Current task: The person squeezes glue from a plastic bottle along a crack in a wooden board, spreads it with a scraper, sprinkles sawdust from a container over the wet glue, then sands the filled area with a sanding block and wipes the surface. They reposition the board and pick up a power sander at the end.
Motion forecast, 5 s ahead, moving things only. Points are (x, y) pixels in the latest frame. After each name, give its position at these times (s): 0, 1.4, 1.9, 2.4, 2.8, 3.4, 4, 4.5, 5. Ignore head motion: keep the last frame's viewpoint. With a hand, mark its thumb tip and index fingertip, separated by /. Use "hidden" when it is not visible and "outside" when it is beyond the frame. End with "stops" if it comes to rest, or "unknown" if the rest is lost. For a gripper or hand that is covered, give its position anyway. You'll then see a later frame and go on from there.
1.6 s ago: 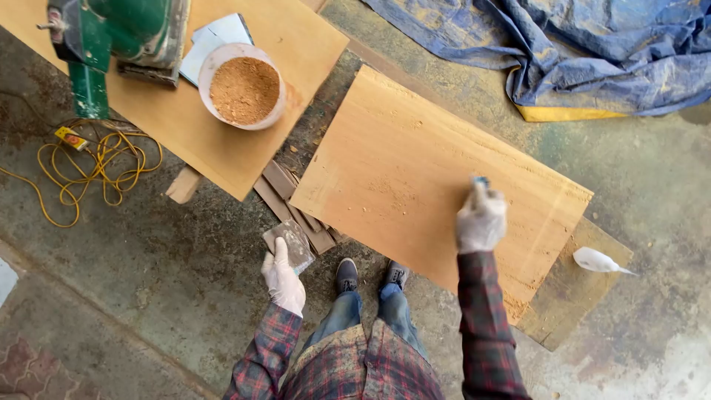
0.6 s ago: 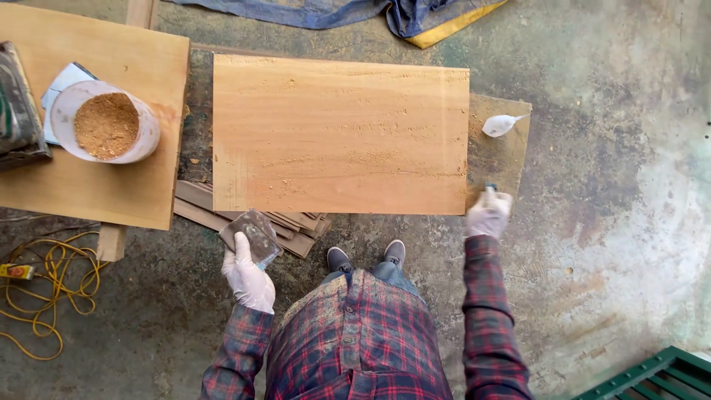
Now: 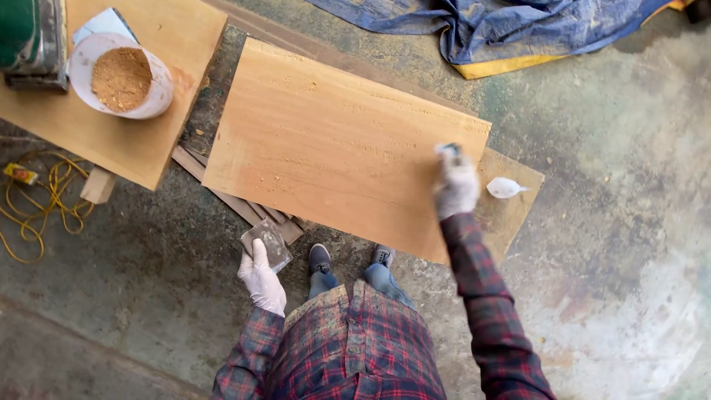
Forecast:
blue-grey scraper: (449, 151) (316, 157) (270, 166) (245, 174) (369, 85) (401, 144) (379, 127) stops
bunch of worn scraper blades: (268, 243) (288, 220) (235, 206) (222, 235) (223, 222) (262, 185) (276, 194) (239, 191) (223, 155)
white plastic glue bottle: (503, 188) (503, 188) (503, 188) (503, 188) (503, 188) (503, 188) (503, 188) (464, 202) (326, 196)
left hand: (255, 242)/(257, 230) (279, 216)/(282, 205) (220, 205)/(225, 198) (215, 238)/(203, 227) (218, 228)/(208, 214) (259, 195)/(248, 171) (272, 202)/(263, 184) (236, 195)/(226, 179) (224, 166)/(213, 144)
right hand: (447, 170)/(441, 147) (319, 171)/(313, 157) (282, 178)/(272, 158) (254, 188)/(240, 167) (355, 106)/(344, 95) (399, 160)/(387, 144) (478, 199)/(518, 186) (454, 202)/(472, 191) (335, 208)/(332, 188)

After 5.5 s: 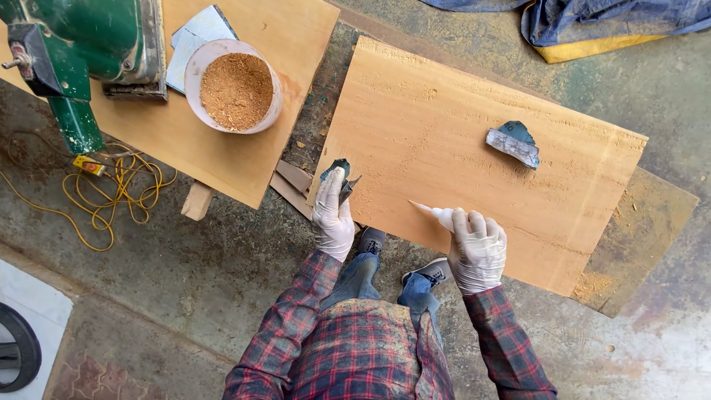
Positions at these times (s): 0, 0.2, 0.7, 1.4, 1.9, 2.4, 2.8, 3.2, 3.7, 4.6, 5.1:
bunch of worn scraper blades: (343, 180) (349, 183) (353, 183) (355, 181) (362, 182) (367, 181) (384, 186) (390, 188) (390, 188) (406, 189) (417, 191)
white plastic glue bottle: (449, 219) (449, 216) (452, 214) (471, 219) (486, 224) (505, 233) (522, 237) (519, 234) (523, 234) (541, 239) (559, 249)
left hand: (348, 192)/(339, 169) (354, 196)/(349, 171) (358, 197)/(352, 171) (359, 195)/(354, 170) (365, 195)/(360, 171) (368, 193)/(363, 170) (385, 198)/(380, 174) (389, 200)/(386, 176) (388, 200)/(386, 176) (403, 200)/(403, 176) (414, 201)/(415, 177)
right hand: (456, 231)/(456, 210) (459, 228)/(457, 208) (466, 231)/(462, 208) (484, 236)/(479, 214) (498, 241)/(495, 218) (514, 249)/(514, 228) (530, 252)/(531, 233) (525, 249)/(527, 228) (530, 251)/(532, 229) (548, 257)/(550, 235) (568, 265)/(569, 244)

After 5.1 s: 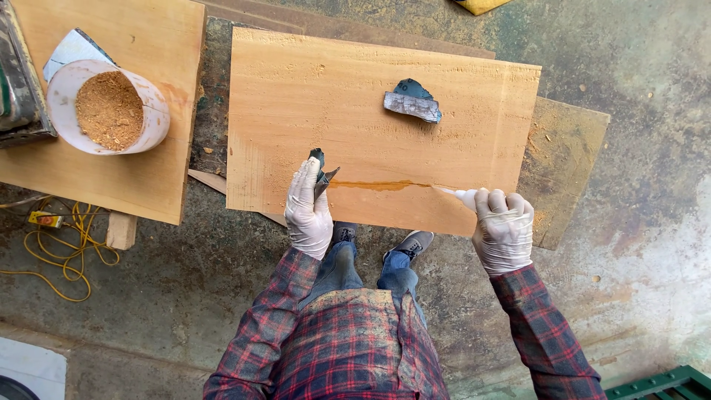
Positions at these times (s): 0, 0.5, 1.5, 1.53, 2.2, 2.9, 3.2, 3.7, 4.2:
bunch of worn scraper blades: (322, 173) (324, 174) (334, 178) (335, 178) (337, 178) (346, 179) (345, 178) (353, 178) (353, 177)
white plastic glue bottle: (470, 199) (469, 199) (486, 201) (488, 201) (485, 197) (495, 201) (504, 202) (525, 209) (540, 211)
left hand: (324, 184)/(314, 160) (326, 185)/(317, 161) (335, 188)/(328, 164) (336, 189)/(329, 165) (339, 190)/(333, 165) (346, 191)/(341, 167) (344, 190)/(338, 167) (349, 189)/(347, 165) (351, 189)/(348, 165)
right hand: (486, 212)/(480, 192) (484, 211)/(479, 192) (501, 215)/(497, 195) (502, 215)/(498, 195) (501, 211)/(495, 191) (511, 216)/(506, 197) (519, 217)/(515, 198) (539, 224)/(538, 203) (553, 227)/(551, 208)

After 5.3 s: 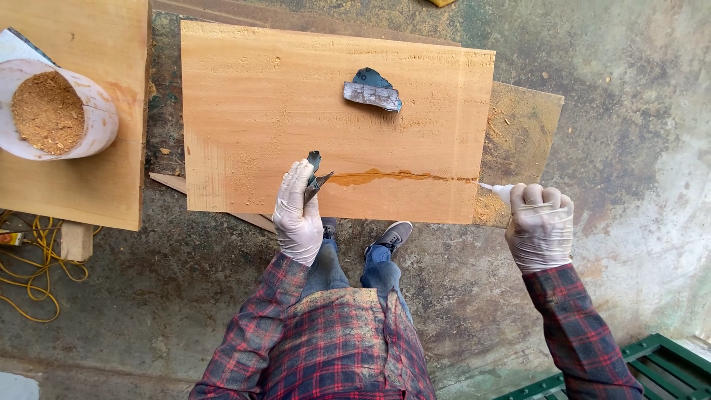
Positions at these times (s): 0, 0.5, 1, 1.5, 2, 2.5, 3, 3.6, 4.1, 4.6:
white plastic glue bottle: (507, 193) (511, 193) (513, 192) (498, 193) (481, 190) (476, 190) (498, 194) (491, 192) (505, 196) (510, 195)
left hand: (313, 189)/(308, 167) (310, 190)/(305, 169) (310, 190)/(306, 169) (312, 189)/(306, 168) (312, 189)/(306, 169) (313, 189)/(308, 171) (322, 191)/(320, 172) stops
right hand: (522, 209)/(519, 187) (526, 209)/(522, 189) (528, 208)/(525, 188) (515, 210)/(508, 187) (500, 207)/(491, 185) (493, 209)/(485, 188) (517, 214)/(509, 195) (508, 209)/(502, 189) (522, 214)/(515, 195) (524, 211)/(520, 195)

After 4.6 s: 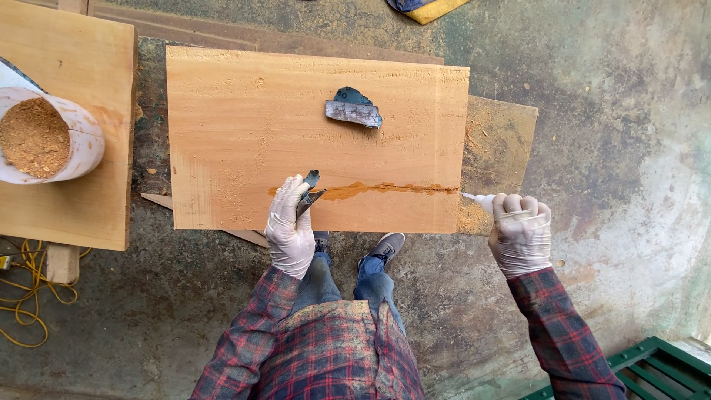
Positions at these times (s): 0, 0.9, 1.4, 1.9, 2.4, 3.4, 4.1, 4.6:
bunch of worn scraper blades: (310, 192) (310, 190) (303, 189) (302, 188) (325, 190) (244, 255) (90, 181) (275, 164)
white plastic glue bottle: (488, 202) (486, 201) (438, 196) (451, 197) (489, 201) (502, 122) stops
plastic tub of sawdust: (39, 137) (39, 137) (39, 137) (39, 137) (39, 137) (39, 137) (42, 136) (275, 108)
left hand: (307, 203)/(305, 184) (308, 200)/(305, 182) (302, 200)/(296, 181) (301, 198)/(295, 181) (321, 201)/(319, 182) (230, 261)/(223, 253) (90, 185)/(73, 181) (259, 153)/(257, 155)
right hand: (503, 217)/(497, 202) (502, 217)/(498, 196) (456, 209)/(446, 192) (470, 211)/(461, 192) (503, 215)/(499, 196) (488, 130)/(503, 119) (371, 126)/(362, 115) (299, 120)/(299, 124)

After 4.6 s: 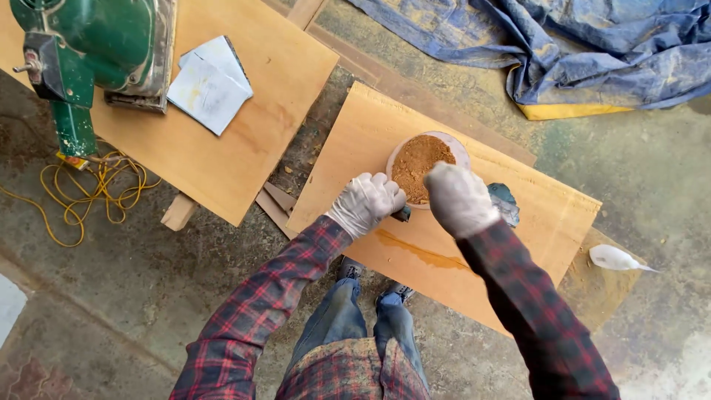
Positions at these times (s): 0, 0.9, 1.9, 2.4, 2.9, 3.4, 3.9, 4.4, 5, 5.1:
blue-grey scraper: (503, 203) (503, 203) (503, 203) (503, 203) (503, 203) (503, 203) (503, 203) (503, 203) (532, 216) (586, 276)
bunch of worn scraper blades: (401, 211) (310, 187) (316, 216) (307, 203) (306, 207) (313, 193) (370, 230) (378, 267) (336, 263) (369, 263)
left hand: (390, 196)/(389, 197) (321, 191)/(312, 179) (319, 220)/(316, 207) (305, 210)/(294, 183) (310, 210)/(301, 184) (314, 199)/(316, 174) (370, 233)/(374, 211) (376, 272)/(371, 256) (338, 269)/(337, 244) (355, 275)/(368, 249)
right hand: (438, 184)/(434, 185) (439, 223)/(442, 212) (462, 259)/(438, 248) (496, 228)/(500, 219) (425, 156)/(419, 152) (511, 251)/(513, 243) (534, 294)/(523, 285) (555, 283)/(558, 265) (532, 224)/(533, 217) (585, 277)/(580, 273)

